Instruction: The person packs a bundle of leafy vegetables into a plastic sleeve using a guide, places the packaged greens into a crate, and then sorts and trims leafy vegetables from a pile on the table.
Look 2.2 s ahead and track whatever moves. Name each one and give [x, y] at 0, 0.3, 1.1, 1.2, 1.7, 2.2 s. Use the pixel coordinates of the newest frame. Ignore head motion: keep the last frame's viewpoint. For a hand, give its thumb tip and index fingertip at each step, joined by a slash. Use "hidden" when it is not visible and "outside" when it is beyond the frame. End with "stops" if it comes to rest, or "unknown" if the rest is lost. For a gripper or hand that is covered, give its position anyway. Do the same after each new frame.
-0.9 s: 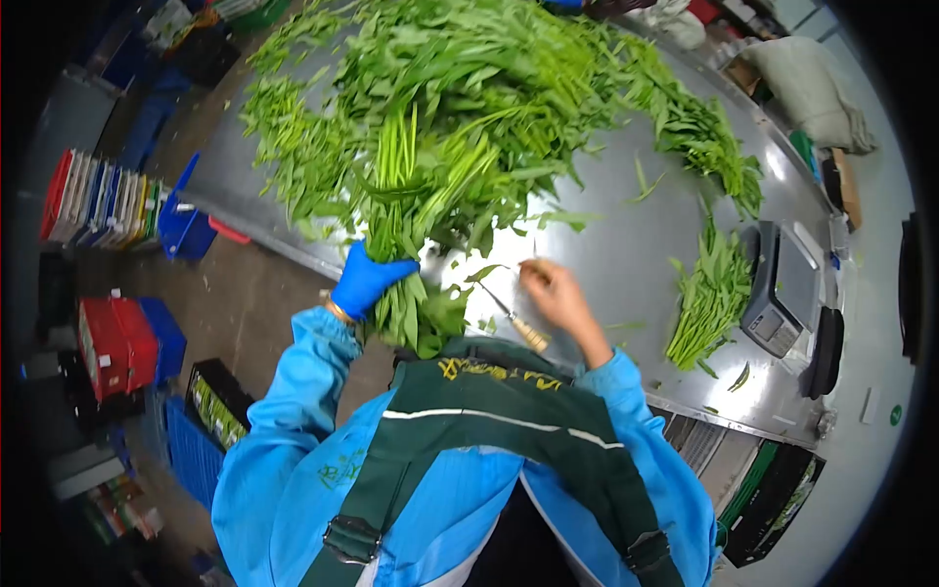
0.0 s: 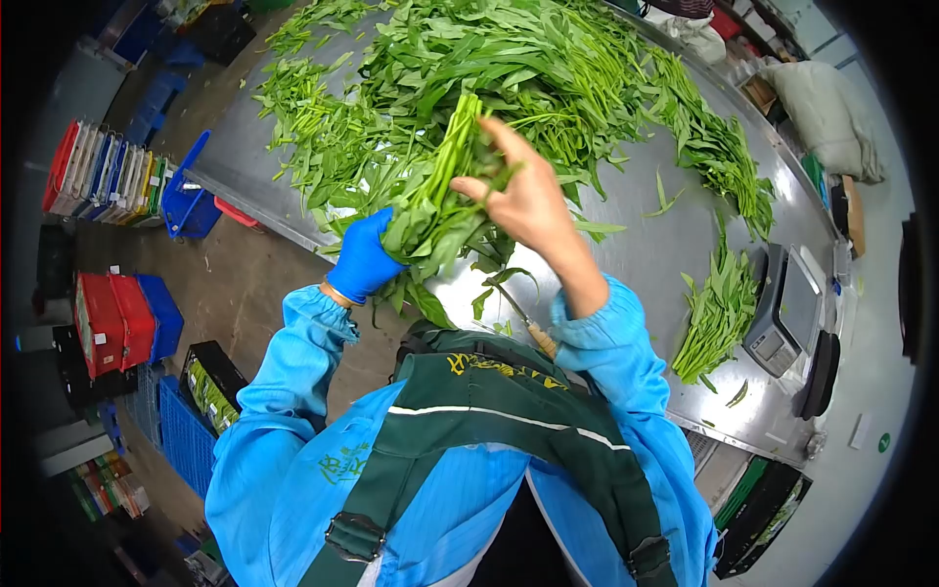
bunch of water spinach: [430, 205] [430, 195] [412, 190] [414, 191] [452, 212] [462, 211]
left hand: [420, 250]/[414, 216] [409, 248]/[401, 213] [402, 245]/[392, 211] [404, 247]/[394, 212] [416, 257]/[415, 220] [424, 253]/[428, 215]
right hand: [480, 164]/[491, 135] [544, 140]/[549, 124] [564, 135]/[560, 134] [529, 157]/[526, 144] [513, 196]/[506, 180] [529, 154]/[534, 139]

